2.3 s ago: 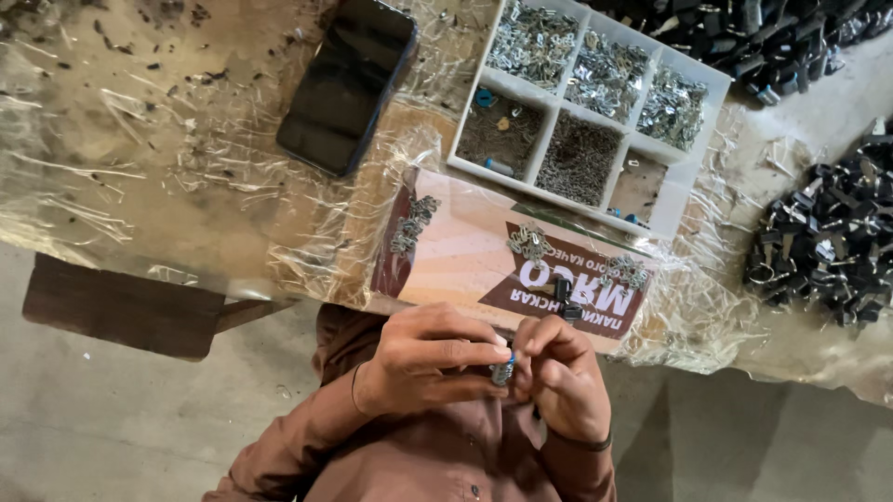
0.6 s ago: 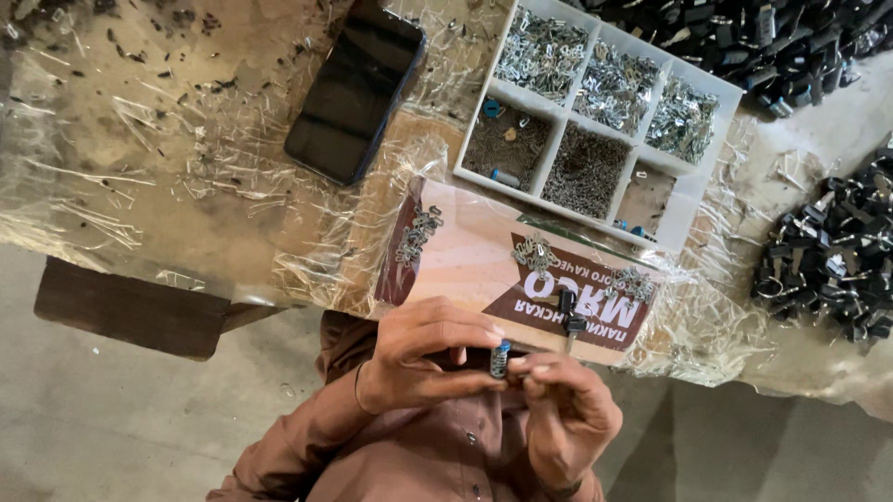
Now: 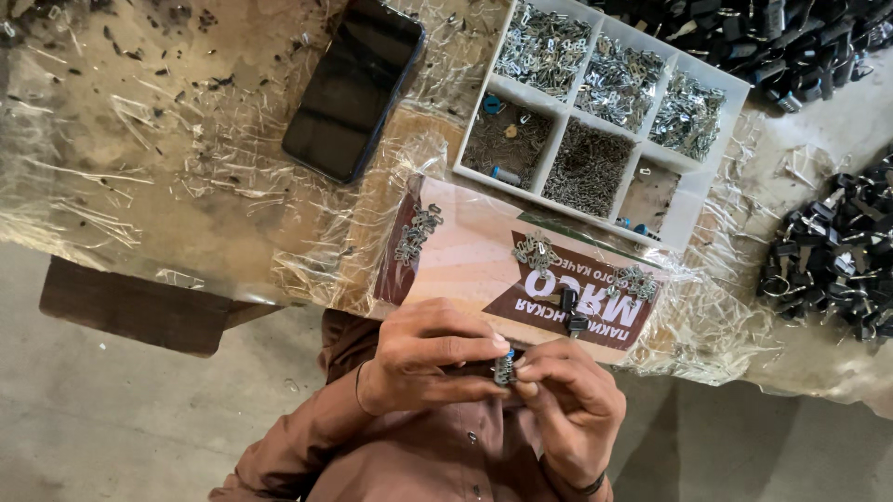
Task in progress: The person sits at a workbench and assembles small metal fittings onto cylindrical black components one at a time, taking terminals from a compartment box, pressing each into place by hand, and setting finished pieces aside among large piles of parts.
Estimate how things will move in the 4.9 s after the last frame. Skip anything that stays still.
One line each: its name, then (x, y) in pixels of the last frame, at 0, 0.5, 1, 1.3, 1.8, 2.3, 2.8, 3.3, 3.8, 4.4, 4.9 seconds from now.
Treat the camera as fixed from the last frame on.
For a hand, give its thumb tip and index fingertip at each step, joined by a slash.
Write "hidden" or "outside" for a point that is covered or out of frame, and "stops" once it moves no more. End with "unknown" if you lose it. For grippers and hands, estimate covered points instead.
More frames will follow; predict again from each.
metal lock cylinder with blue end: (504, 367) (504, 366) (508, 364) (510, 352) (498, 352) (485, 317) (487, 325) (511, 343) (493, 276) (504, 285) (513, 314)
left hand: (500, 388)/(502, 345) (498, 387)/(502, 343) (497, 387)/(507, 338) (488, 365)/(507, 336) (478, 357)/(487, 333) (468, 319)/(472, 306) (470, 328)/(472, 309) (486, 358)/(506, 311) (496, 298)/(496, 248) (503, 303)/(509, 260) (501, 331)/(519, 286)
right hand: (522, 375)/(522, 368) (519, 371)/(523, 364) (519, 375)/(532, 352) (519, 366)/(536, 345) (493, 349)/(507, 336) (488, 326)/(484, 310) (486, 336)/(488, 315) (525, 346)/(533, 321) (569, 169)/(585, 156) (620, 157)/(641, 154) (527, 321)/(536, 312)

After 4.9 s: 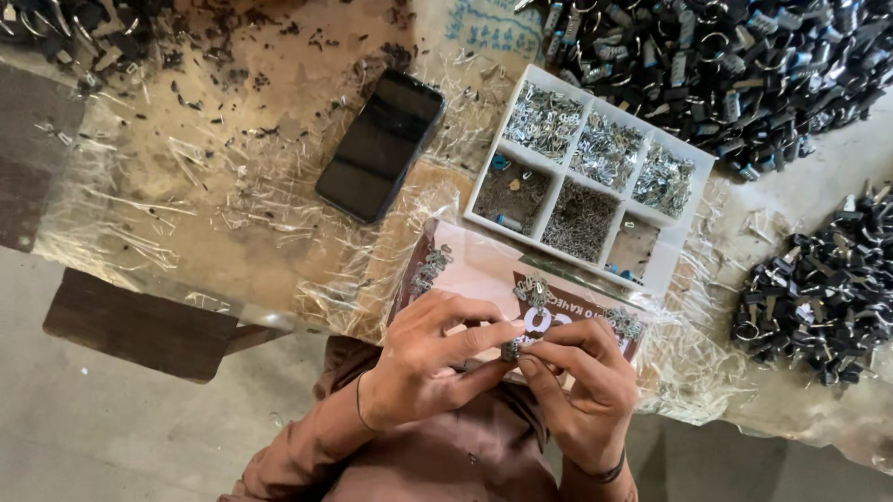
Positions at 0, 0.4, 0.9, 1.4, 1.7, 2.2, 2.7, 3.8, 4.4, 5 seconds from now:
metal lock cylinder with blue end: (511, 349) (518, 352) (450, 337) (478, 363) (500, 372) (506, 387) hidden (517, 378) (505, 388) hidden
black-headed keys on a ring: (565, 346) (565, 346) (565, 346) (565, 346) (565, 346) (565, 346) (565, 346) (548, 390) hidden hidden
left hand: (500, 364)/(518, 323) (500, 366)/(520, 335) (455, 345)/(452, 314) (476, 379)/(478, 343) (494, 390)/(500, 350) (500, 402)/(504, 365) (494, 410)/(520, 378) (490, 380)/(502, 361) (491, 393)/(504, 373) (479, 343)/(480, 328)
right hand: (523, 356)/(531, 347) (522, 368)/(528, 356) (462, 353)/(479, 321) (509, 395)/(513, 385) (521, 383)/(533, 381) (519, 385)/(525, 386) (518, 396)/(529, 378) (536, 378)/(547, 369) (521, 382)/(523, 376) (574, 343)/(591, 335)

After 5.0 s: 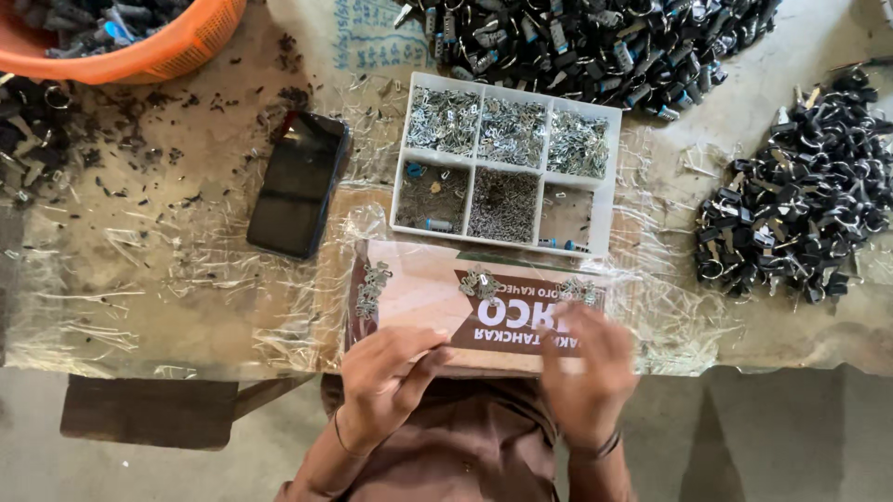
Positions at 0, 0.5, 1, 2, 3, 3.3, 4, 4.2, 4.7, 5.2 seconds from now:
left hand: (444, 349)/(439, 334) (468, 306)/(469, 269) (451, 332)/(478, 302) (507, 312)/(520, 281) (541, 319)/(547, 278) (538, 316)/(554, 282) (487, 301)/(503, 279) (433, 261)/(441, 232) (440, 266)/(462, 241) (448, 271)/(469, 231)
right hand: (547, 326)/(560, 313) (474, 345)/(479, 315) (550, 331)/(586, 310) (528, 330)/(543, 310) (572, 262)/(573, 248) (574, 260)/(575, 246) (569, 274)/(569, 260) (566, 273)/(574, 258) (544, 231)/(546, 219) (542, 246)/(541, 237)

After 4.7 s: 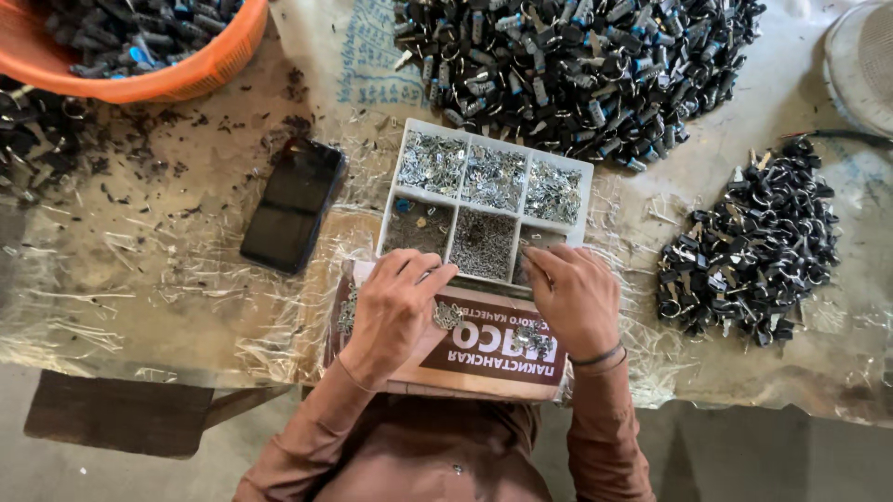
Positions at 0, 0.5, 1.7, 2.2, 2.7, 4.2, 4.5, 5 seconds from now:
left hand: (427, 289)/(450, 267) (434, 295)/(456, 259) (477, 269)/(475, 231) (481, 267)/(479, 233) (479, 272)/(488, 244) (482, 273)/(484, 241) stops
right hand: (527, 263)/(529, 252) (524, 277)/(523, 269) (504, 240)/(510, 227) (502, 256)/(502, 250) (502, 266)/(501, 257) stops

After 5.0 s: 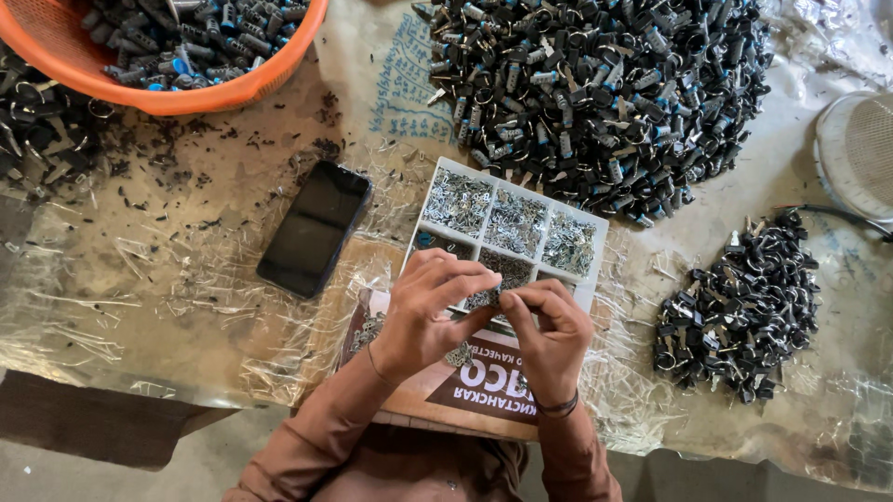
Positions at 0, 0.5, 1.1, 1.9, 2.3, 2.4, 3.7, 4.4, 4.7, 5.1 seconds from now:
right hand: (508, 296)/(511, 294) (518, 295)/(510, 302) (508, 301)/(509, 299) (518, 302)/(526, 289) (536, 296)/(542, 279) (523, 273)/(538, 259) (507, 304)/(507, 293) (507, 288)/(509, 274) (518, 279)/(522, 265) (514, 294)/(514, 296)

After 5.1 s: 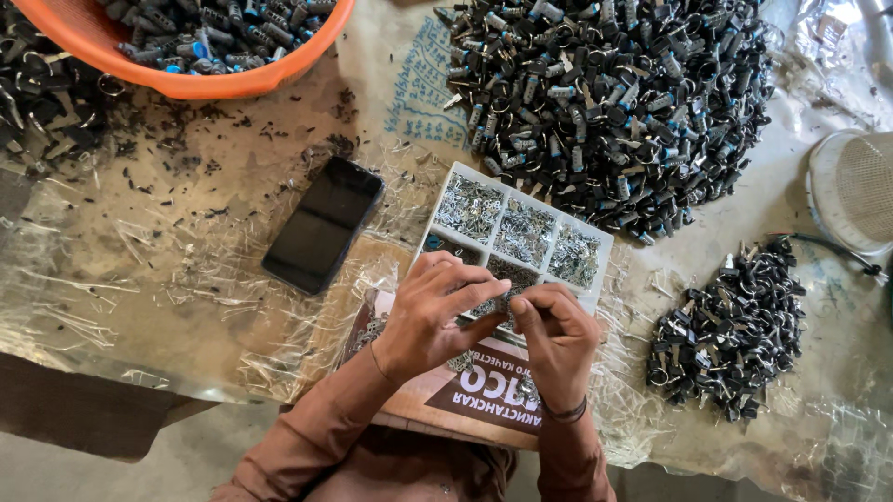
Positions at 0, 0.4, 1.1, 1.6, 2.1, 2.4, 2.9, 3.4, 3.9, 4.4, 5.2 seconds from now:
metal lock cylinder with blue end: (502, 301) (505, 304) (502, 301) (500, 299) (499, 304) (498, 308) (495, 299) (482, 293) (438, 308) (454, 374) (476, 462)
black-headed keys on a ring: hidden hidden hidden hidden hidden hidden (748, 330) (760, 385) (585, 363) (593, 363) (593, 363)
left hand: (500, 317)/(504, 282) (503, 319)/(504, 284) (499, 313)/(503, 280) (500, 314)/(504, 281) (496, 315)/(508, 285) (497, 322)/(499, 291) (492, 313)/(494, 281) (483, 307)/(480, 276) (440, 325)/(432, 294) (488, 476)/(505, 447) (474, 478)/(491, 442)
right hand: (516, 301)/(516, 303) (520, 293)/(515, 302) (508, 288)/(512, 280) (513, 298)/(516, 293) (505, 308)/(513, 305) (630, 305)/(650, 298) (730, 315)/(737, 314) (753, 353)/(749, 355) (570, 366)/(591, 354) (507, 465)/(508, 448) (484, 487)/(486, 476)

